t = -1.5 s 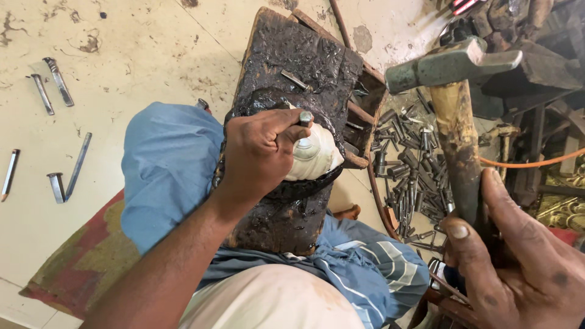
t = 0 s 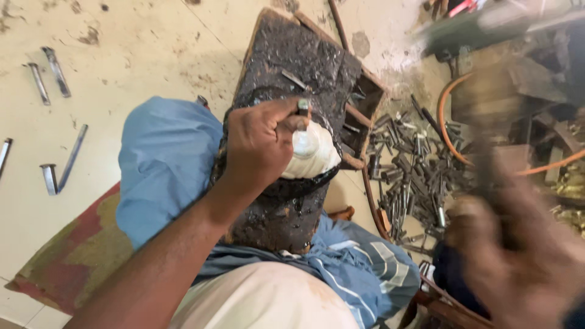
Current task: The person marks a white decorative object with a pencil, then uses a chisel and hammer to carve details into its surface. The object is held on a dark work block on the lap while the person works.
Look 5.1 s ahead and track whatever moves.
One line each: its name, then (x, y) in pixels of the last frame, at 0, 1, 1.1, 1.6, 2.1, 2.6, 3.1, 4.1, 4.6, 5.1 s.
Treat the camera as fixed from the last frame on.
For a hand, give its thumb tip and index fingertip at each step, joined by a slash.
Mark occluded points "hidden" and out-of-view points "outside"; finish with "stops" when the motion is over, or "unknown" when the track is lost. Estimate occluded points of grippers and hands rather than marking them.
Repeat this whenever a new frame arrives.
wooden-handled hammer: (494, 101) (538, 285) (530, 261) (491, 133) (526, 295) (486, 129) (510, 291) (518, 129) (495, 123) (520, 128)
small steel chisel: (303, 113) (310, 124) (310, 125) (309, 126) (310, 126) (301, 124) (305, 123) (306, 116) (310, 119) (306, 116)
left hand: (293, 116)/(298, 106) (291, 125)/(300, 112) (295, 127)/(302, 113) (292, 129)/(308, 111) (295, 126)/(303, 112) (293, 123)/(301, 110) (289, 125)/(304, 109) (301, 118)/(306, 111) (303, 116)/(310, 106) (301, 113)/(311, 106)
right hand: (472, 204)/(487, 179) (478, 209)/(495, 175) (442, 212)/(458, 175) (471, 232)/(507, 189) (466, 213)/(490, 179) (466, 225)/(506, 174) (531, 239)/(507, 239) (476, 237)/(525, 192) (417, 218)/(428, 197) (476, 223)/(522, 188)

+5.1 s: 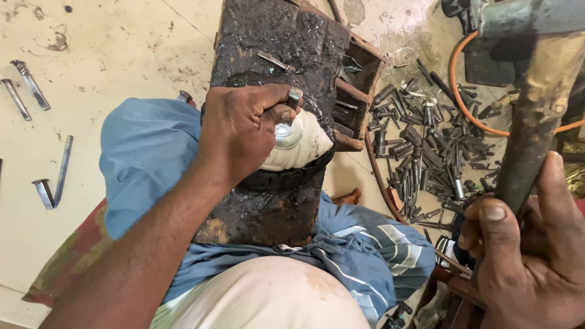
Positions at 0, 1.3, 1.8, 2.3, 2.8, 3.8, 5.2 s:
wooden-handled hammer: (544, 91) (520, 99) (441, 115) (416, 124) (396, 137) (475, 93) (543, 56)
small steel chisel: (292, 103) (293, 104) (301, 107) (305, 107) (296, 100) (285, 101) (277, 94)
left hand: (286, 101)/(296, 92) (292, 105)/(298, 87) (299, 107)/(304, 93) (301, 114)/(306, 94) (300, 101)/(307, 90) (276, 102)/(290, 91) (276, 102)/(285, 90)
right hand: (492, 208)/(548, 163) (483, 209)/(533, 171) (394, 211)/(405, 176) (412, 205)/(437, 166) (410, 213)/(431, 176) (470, 211)/(506, 162) (518, 167)/(562, 96)

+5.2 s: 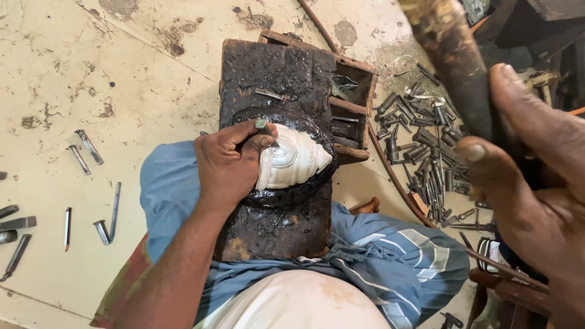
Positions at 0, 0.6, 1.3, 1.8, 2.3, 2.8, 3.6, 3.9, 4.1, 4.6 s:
wooden-handled hammer: (452, 55) (328, 78) (317, 91) (327, 119) (327, 134) (334, 145) (335, 150) (413, 133) (405, 143) (381, 147)
small steel chisel: (264, 130) (263, 127) (268, 129) (271, 133) (277, 138) (282, 141) (285, 142) (254, 108) (276, 142) (277, 147)
left hand: (266, 136)/(270, 125) (265, 133)/(269, 122) (263, 136)/(271, 126) (268, 138)/(278, 127) (276, 139)/(282, 131) (286, 143)/(287, 132) (295, 145)/(290, 136) (271, 119)/(273, 109) (275, 143)/(286, 130) (271, 147)/(288, 138)
right hand: (462, 152)/(485, 82) (383, 159)/(377, 118) (388, 184)/(381, 152) (388, 186)/(389, 160) (387, 200)/(382, 170) (394, 211)/(392, 183) (382, 212)/(384, 186) (430, 217)/(448, 181) (424, 222)/(441, 189) (413, 231)/(431, 194)

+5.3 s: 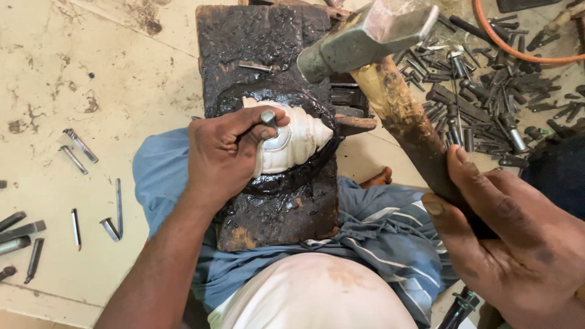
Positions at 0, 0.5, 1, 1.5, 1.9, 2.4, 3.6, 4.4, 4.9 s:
wooden-handled hammer: (398, 105) (329, 127) (331, 135) (430, 184) (374, 194) (419, 201) (423, 180) (381, 204) (382, 192)
small steel chisel: (271, 122) (266, 120) (267, 121) (128, 170) (202, 200) (131, 151) (117, 129) (254, 146) (268, 153)
dark pitch-covered work block: (271, 128) (271, 128) (271, 128) (271, 128) (271, 135) (289, 131) (271, 131) (270, 167) (270, 167)
white tiered decorative piece: (286, 137) (286, 137) (286, 137) (286, 137) (283, 148) (303, 148) (296, 133) (299, 153) (299, 153)
left hand: (261, 125)/(278, 110) (259, 124)/(277, 109) (262, 124)/(278, 107) (139, 158)/(148, 157) (212, 199)/(210, 183) (149, 142)/(154, 137) (118, 109)/(125, 99) (266, 153)/(260, 129) (282, 161)/(276, 145)
right hand: (439, 216)/(456, 161) (402, 204)/(401, 162) (381, 211)/(379, 178) (395, 236)/(395, 226) (366, 245)/(366, 231) (387, 242)/(390, 228) (413, 237)/(403, 215) (394, 241)/(396, 223) (391, 230)/(384, 222)

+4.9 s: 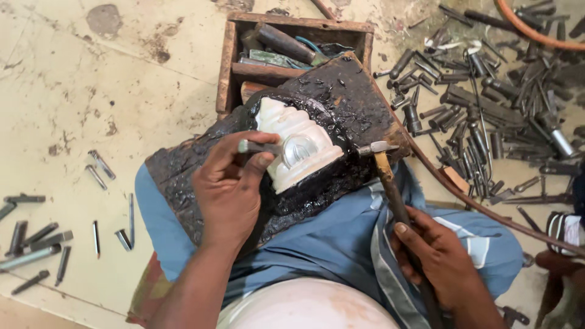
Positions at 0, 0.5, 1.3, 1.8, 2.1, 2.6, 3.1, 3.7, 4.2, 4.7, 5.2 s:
wooden-handled hammer: (390, 190) (425, 148) (420, 101) (407, 98) (340, 128) (299, 169) (312, 181) (320, 203) (343, 214) (429, 217) (447, 193)
small steel chisel: (260, 147) (274, 149) (272, 143) (274, 144) (279, 145) hidden hidden (282, 162) (274, 192) (310, 141) (320, 140)
left hand: (273, 154)/(267, 138) (285, 151)/(283, 141) (268, 155)/(282, 138) (278, 149)/(281, 139) (270, 153)/(279, 143) (272, 160)/(282, 149) (275, 167)/(285, 156) (284, 169)/(287, 157) (280, 165)/(279, 148) (305, 147)/(311, 137) (318, 146)/(323, 133)
right hand: (401, 229)/(395, 222) (454, 242)/(471, 185) (434, 215)/(428, 183) (464, 212)/(474, 158) (415, 221)/(386, 176) (393, 236)/(355, 196) (392, 238)/(360, 209) (403, 254)/(381, 226) (402, 267)/(399, 236) (421, 280)/(447, 249) (440, 269)/(468, 233)

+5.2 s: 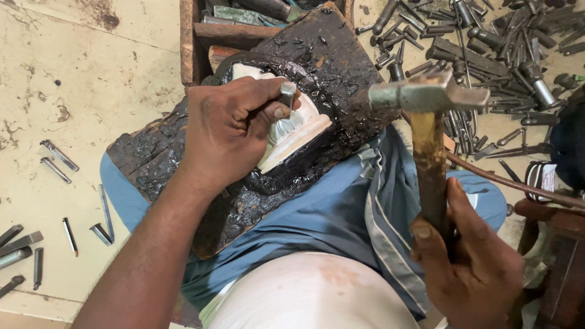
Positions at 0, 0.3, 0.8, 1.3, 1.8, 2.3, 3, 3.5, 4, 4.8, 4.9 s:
wooden-handled hammer: (429, 146) (426, 124) (420, 111) (434, 122) (440, 152) (443, 166) (409, 179) (414, 181) (414, 183) (464, 211) (387, 173)
small steel chisel: (286, 98) (284, 99) (291, 103) (297, 103) (312, 107) (316, 116) (317, 124) (321, 127) (322, 130) stops
left hand: (285, 105)/(290, 90) (285, 105)/(292, 87) (285, 103)/(295, 89) (284, 104)/(297, 91) (284, 113)/(310, 99) (281, 114)/(309, 108) (282, 116)/(313, 113) (279, 118)/(318, 112) (283, 122)/(321, 118) (293, 122)/(322, 123) (290, 124)/(321, 122)
right hand: (424, 226)/(451, 186) (431, 223)/(463, 171) (426, 208)/(446, 154) (397, 219)/(415, 174) (410, 228)/(436, 189) (406, 233)/(438, 195) (408, 245)/(429, 218) (405, 247)/(423, 217) (403, 249)/(420, 226) (399, 238)/(415, 227) (392, 235)/(406, 226)

